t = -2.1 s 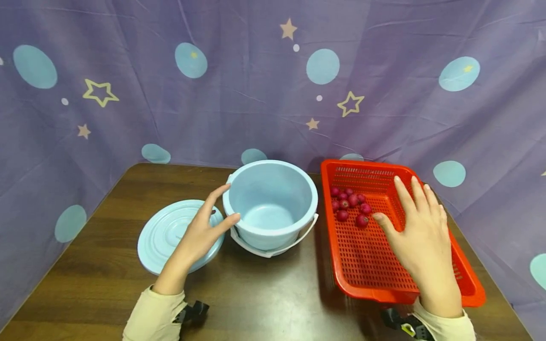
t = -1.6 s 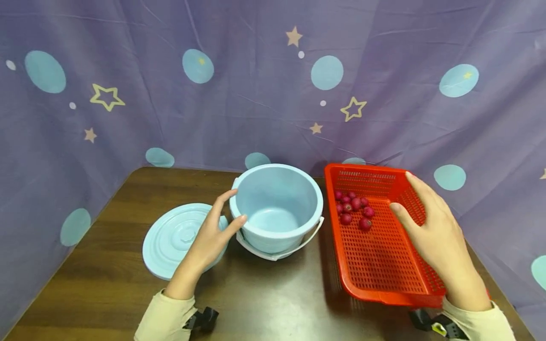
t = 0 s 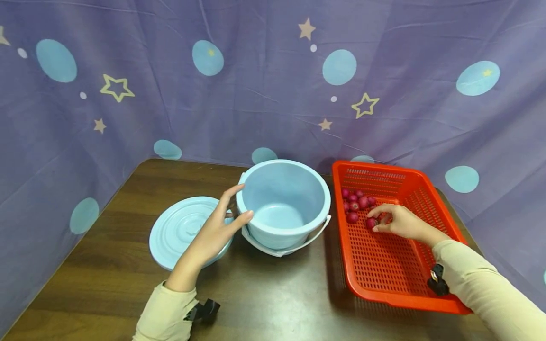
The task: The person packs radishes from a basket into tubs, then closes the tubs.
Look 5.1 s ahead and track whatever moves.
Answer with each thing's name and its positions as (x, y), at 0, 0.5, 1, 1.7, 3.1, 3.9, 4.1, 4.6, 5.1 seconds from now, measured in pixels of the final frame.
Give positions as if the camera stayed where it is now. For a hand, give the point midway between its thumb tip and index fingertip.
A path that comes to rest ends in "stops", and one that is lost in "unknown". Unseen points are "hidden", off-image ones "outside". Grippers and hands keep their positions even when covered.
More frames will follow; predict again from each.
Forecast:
red radish: (372, 223) (375, 222) (378, 200) (346, 184) (297, 202) (279, 207) stops
right hand: (364, 224) (368, 221) (371, 202) (339, 185) (289, 203) (320, 184) (331, 186) (354, 192) (364, 200)

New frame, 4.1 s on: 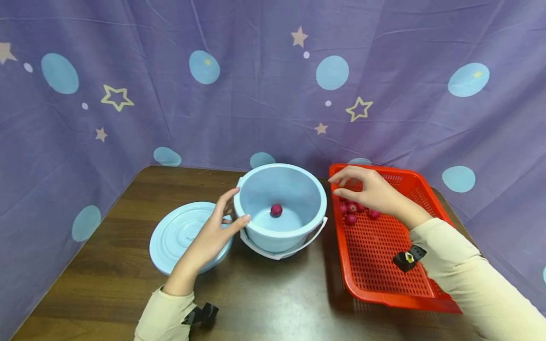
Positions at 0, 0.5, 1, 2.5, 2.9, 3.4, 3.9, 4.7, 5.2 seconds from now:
red radish: (374, 213) (374, 213) (374, 213) (375, 211) (377, 207) (372, 200) (357, 196) (316, 195) (305, 207)
right hand: (326, 188) (350, 194) (361, 201) (367, 214) (370, 209) (365, 203) (350, 198) (311, 196) (299, 210)

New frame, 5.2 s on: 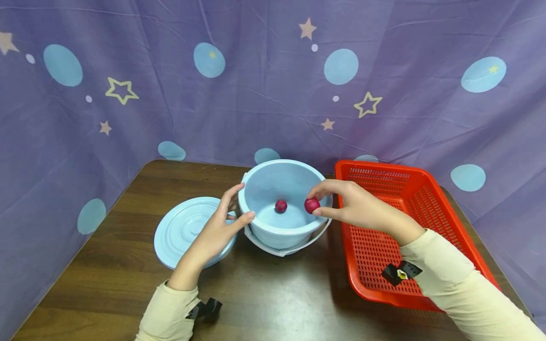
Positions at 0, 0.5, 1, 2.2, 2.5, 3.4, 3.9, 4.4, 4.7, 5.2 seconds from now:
red radish: (355, 221) (355, 221) (355, 221) (355, 221) (355, 221) (354, 221) (358, 218) (358, 204) (356, 198) (349, 194)
right hand: (305, 208) (303, 212) (317, 195) (352, 208) (352, 217) (348, 222) (352, 219) (353, 205) (351, 199) (345, 194)

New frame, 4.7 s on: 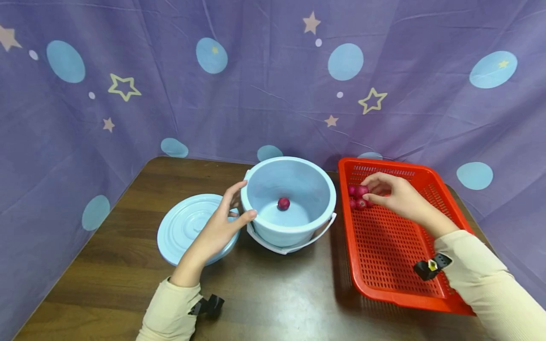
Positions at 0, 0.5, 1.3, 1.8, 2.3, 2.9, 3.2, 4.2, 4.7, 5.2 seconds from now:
red radish: (362, 191) (355, 187) (328, 197) (319, 208) (309, 210) (297, 213) stops
right hand: (356, 192) (350, 187) (324, 198) (313, 211) (315, 207) (341, 192) (352, 188) (370, 190) (370, 197) (370, 200)

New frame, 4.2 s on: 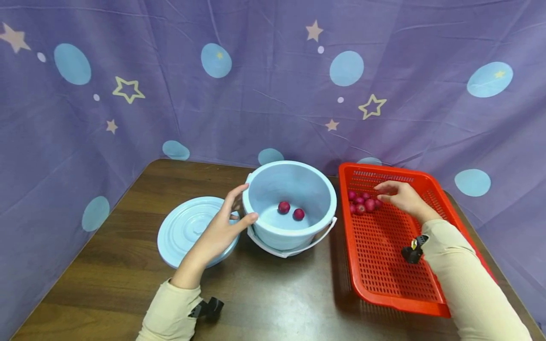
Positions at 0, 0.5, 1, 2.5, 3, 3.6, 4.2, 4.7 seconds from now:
red radish: (378, 203) (378, 203) (378, 202) (376, 187) (366, 185) (346, 188) (319, 197) (312, 208)
right hand: (370, 193) (370, 201) (369, 203) (366, 187) (356, 186) (337, 189) (312, 200) (303, 210)

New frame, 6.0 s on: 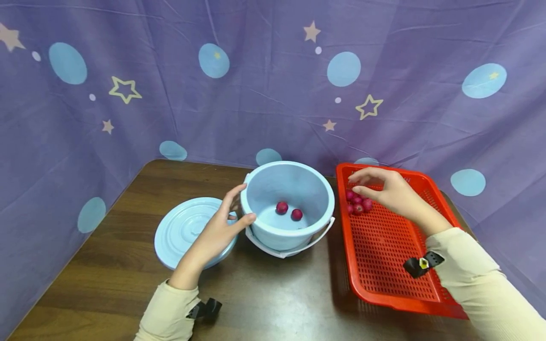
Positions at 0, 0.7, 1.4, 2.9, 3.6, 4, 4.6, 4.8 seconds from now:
red radish: (367, 205) (367, 205) (367, 205) (372, 195) (358, 190) (346, 185) (321, 189) (315, 195)
right hand: (345, 186) (358, 190) (361, 202) (363, 197) (348, 191) (337, 187) (314, 190) (307, 196)

